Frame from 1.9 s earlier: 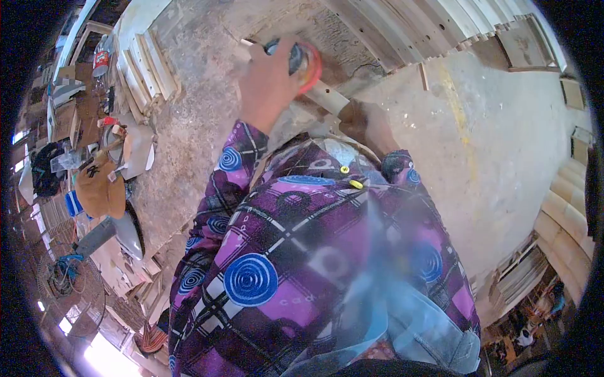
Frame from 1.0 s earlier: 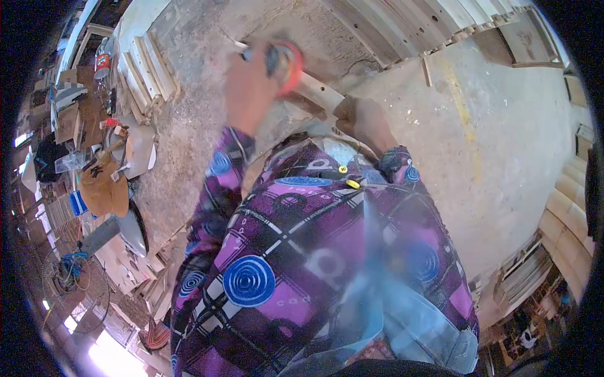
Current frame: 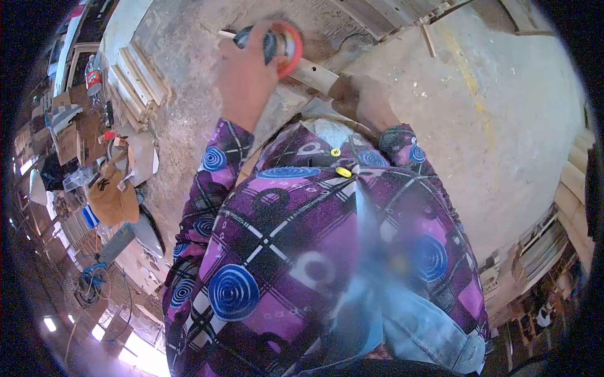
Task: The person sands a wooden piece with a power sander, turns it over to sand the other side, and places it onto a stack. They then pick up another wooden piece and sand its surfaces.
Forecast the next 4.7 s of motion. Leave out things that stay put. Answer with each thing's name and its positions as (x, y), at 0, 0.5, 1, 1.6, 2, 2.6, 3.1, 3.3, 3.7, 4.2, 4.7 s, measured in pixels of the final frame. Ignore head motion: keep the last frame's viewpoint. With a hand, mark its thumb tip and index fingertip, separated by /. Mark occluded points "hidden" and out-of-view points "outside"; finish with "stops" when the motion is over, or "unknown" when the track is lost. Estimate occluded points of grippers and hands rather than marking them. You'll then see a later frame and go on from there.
power sander with orange-red pad: (274, 48) (280, 55) (278, 55) (196, 124) (203, 124) (203, 123) (202, 122) (221, 88) (262, 70) (267, 66) (252, 61)
curved wooden slat with holes: (304, 70) (310, 74) (309, 76) (267, 56) (251, 46) (267, 48) (292, 52) (295, 50) (297, 54) stops
left hand: (277, 58)/(263, 26) (283, 66)/(272, 34) (278, 67)/(269, 34) (198, 136)/(176, 114) (206, 135)/(182, 114) unknown
right hand: (338, 106)/(337, 93) (335, 103)/(335, 92) (329, 105)/(331, 92) (315, 102)/(317, 66) (277, 85)/(266, 48) (288, 73)/(286, 31) (352, 90)/(364, 71) (359, 87)/(369, 70) (353, 92)/(360, 81) stops

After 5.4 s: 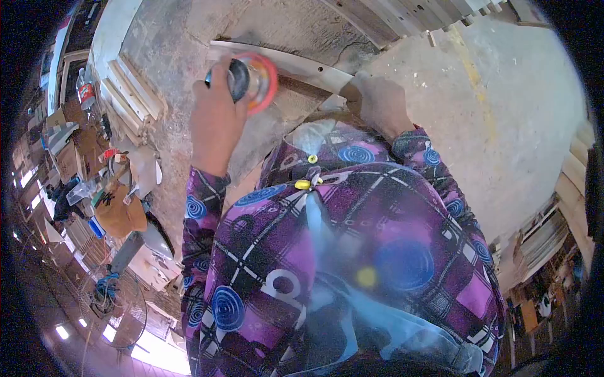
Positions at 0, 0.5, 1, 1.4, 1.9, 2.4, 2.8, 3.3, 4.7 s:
power sander with orange-red pad: (247, 81) (285, 93) (249, 82) (293, 91) (279, 72) (254, 67) (250, 55) (185, 123) (182, 123)
curved wooden slat with holes: (291, 65) (314, 72) (293, 66) (262, 57) (316, 71) (299, 69) (299, 70) (281, 65) (230, 49)
left hand: (248, 95)/(230, 59) (279, 115)/(272, 66) (247, 94)/(230, 57) (289, 107)/(292, 67) (273, 89)/(268, 42) (256, 80)/(237, 38) (253, 61)/(236, 28) (182, 128)/(158, 108) (187, 128)/(158, 121)
right hand: (350, 102)/(355, 86) (352, 99)/(360, 88) (351, 97)/(353, 86) (350, 98)/(357, 89) (355, 95)/(357, 87) (349, 97)/(355, 88) (350, 98)/(358, 89) (339, 104)/(357, 89) (245, 94)/(221, 72)

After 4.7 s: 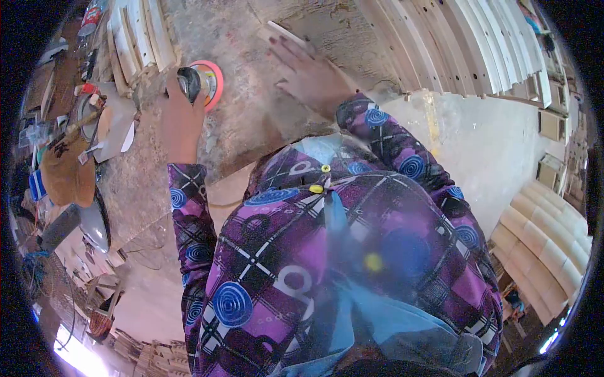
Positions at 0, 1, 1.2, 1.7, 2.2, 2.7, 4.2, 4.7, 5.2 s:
power sander with orange-red pad: (198, 85) (191, 77) (190, 77) (188, 78) (293, 48) (388, 109) (352, 78) (313, 61) (262, 39)
curved wooden slat with holes: (291, 37) (341, 72) (339, 72) (340, 73) (344, 80) (327, 67) (298, 49) (328, 77) (325, 73)
left hand: (200, 93)/(173, 70) (194, 80)/(168, 57) (193, 78)/(167, 59) (187, 80)/(164, 56) (291, 51)/(284, 13) (369, 120)/(404, 96) (342, 90)/(353, 57) (313, 68)/(314, 36) (262, 46)/(256, 11)
right hand: (279, 85)/(269, 53) (394, 115)/(379, 117) (394, 113)/(387, 113) (367, 124)/(383, 100) (397, 114)/(378, 109) (397, 111)/(380, 106) (390, 104)/(375, 102) (388, 107)/(377, 102) (392, 109)/(380, 103)

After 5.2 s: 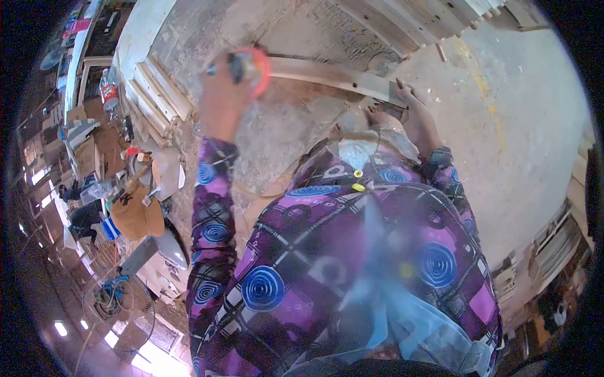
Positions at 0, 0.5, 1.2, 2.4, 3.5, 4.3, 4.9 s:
power sander with orange-red pad: (245, 71) (286, 82) (329, 79) hidden hidden (230, 140) (242, 130)
curved wooden slat with holes: (321, 74) (350, 82) (371, 89) (269, 41) (387, 109) (397, 35) (373, 2)
left hand: (248, 76)/(227, 50) (288, 90)/(264, 60) (325, 102)/(326, 59) (327, 90)/(333, 48) (291, 77)/(281, 42) (232, 154)/(204, 135) (250, 139)/(223, 113)
right hand: (401, 84)/(390, 81) (398, 86)/(391, 88) (393, 87)/(379, 100) (406, 92)/(394, 93) (404, 128)/(418, 126) (381, 68)/(381, 45) (377, 32)/(358, 12)

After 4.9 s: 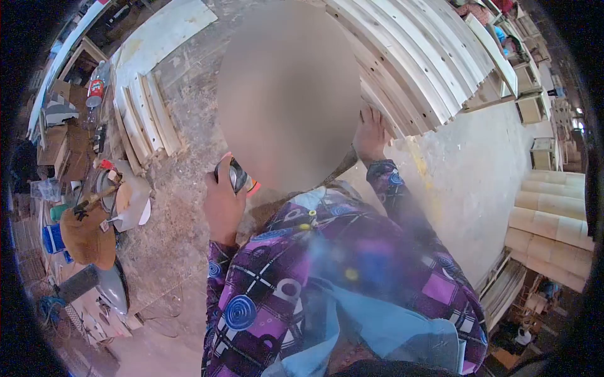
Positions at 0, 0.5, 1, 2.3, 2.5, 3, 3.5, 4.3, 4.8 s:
power sander with orange-red pad: (238, 178) (232, 186) (219, 179) (217, 180) (216, 180) hidden hidden (248, 123) (246, 116)
curved wooden slat with holes: (370, 102) (354, 89) (359, 117) stops
curved wooden slat with holes: hidden hidden hidden hidden (342, 168) (346, 177) (354, 187) stops
left hand: (241, 188)/(225, 157) (242, 183)/(222, 153) (205, 167)/(188, 152) (234, 186)/(213, 162) (245, 188)/(228, 157) (263, 182)/(254, 151) (291, 148)/(289, 123) (269, 139)/(262, 112) (264, 132)/(257, 105)
right hand: (357, 120)/(348, 103) (331, 108)/(322, 88) (305, 51)/(306, 42) (300, 158)/(292, 124) (337, 173)/(333, 142) (345, 188)/(350, 166) (349, 193)/(361, 182) (349, 191)/(362, 179) (352, 194)/(362, 176)

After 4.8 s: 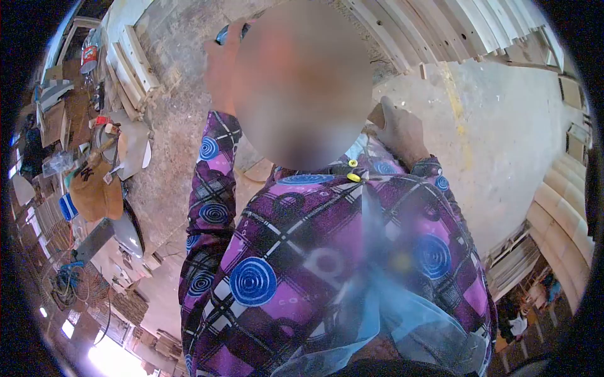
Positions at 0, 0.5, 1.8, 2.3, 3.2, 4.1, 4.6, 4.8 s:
power sander with orange-red pad: (231, 36) (214, 39) hidden hidden (208, 34) (201, 82) (200, 106) (200, 112)
curved wooden slat with holes: (376, 114) (375, 112) hidden (362, 104) (358, 102) (356, 100) (377, 107) (268, 62)
left hand: (256, 51)/(244, 22) (222, 53)/(205, 27) (296, 57)/(286, 30) (324, 78)/(326, 46) (234, 49)/(226, 23) (290, 75)/(288, 43) (198, 115)/(173, 91) (204, 122)/(175, 102)
right hand: (370, 125)/(385, 105) (377, 125)/(385, 107) (370, 115)/(374, 112) (351, 117)/(365, 103) (360, 113)/(372, 100) (352, 115)/(369, 101) (373, 121)/(385, 98) (398, 118)/(405, 98)

